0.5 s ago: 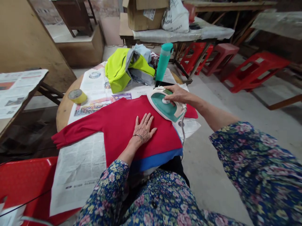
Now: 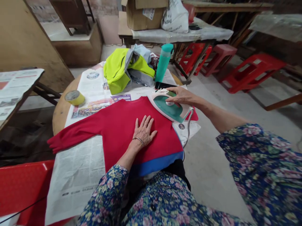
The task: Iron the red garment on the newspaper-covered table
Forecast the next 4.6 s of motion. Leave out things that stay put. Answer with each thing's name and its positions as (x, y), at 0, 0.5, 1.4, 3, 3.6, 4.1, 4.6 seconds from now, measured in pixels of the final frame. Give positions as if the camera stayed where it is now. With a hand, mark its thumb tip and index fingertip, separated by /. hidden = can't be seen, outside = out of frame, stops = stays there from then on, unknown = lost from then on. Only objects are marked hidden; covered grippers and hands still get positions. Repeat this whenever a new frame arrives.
teal and white electric iron: (169, 105) (149, 105) (171, 108) (194, 129) (194, 128) (194, 128) (192, 137)
left hand: (154, 131)/(153, 119) (155, 131)/(154, 120) (153, 128)/(153, 118) (158, 135)/(155, 120) (163, 139)/(159, 122) (154, 127)/(156, 119) unknown
right hand: (164, 103)/(159, 96) (149, 106)/(139, 99) (164, 104)/(163, 99) (189, 118)/(189, 105) unknown

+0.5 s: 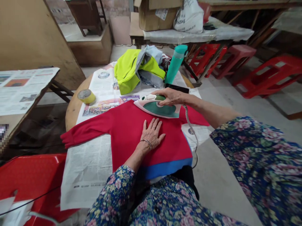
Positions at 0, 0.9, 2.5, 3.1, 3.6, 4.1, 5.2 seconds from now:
teal and white electric iron: (158, 106) (181, 111) (205, 134) (206, 134) (206, 133) (203, 142) (189, 152)
left hand: (163, 133)/(161, 121) (161, 130)/(160, 119) (166, 137)/(163, 122) (170, 142)/(167, 124) (162, 129)/(164, 121) unknown
right hand: (159, 107)/(148, 99) (174, 106)/(173, 101) (201, 123)/(202, 109) unknown

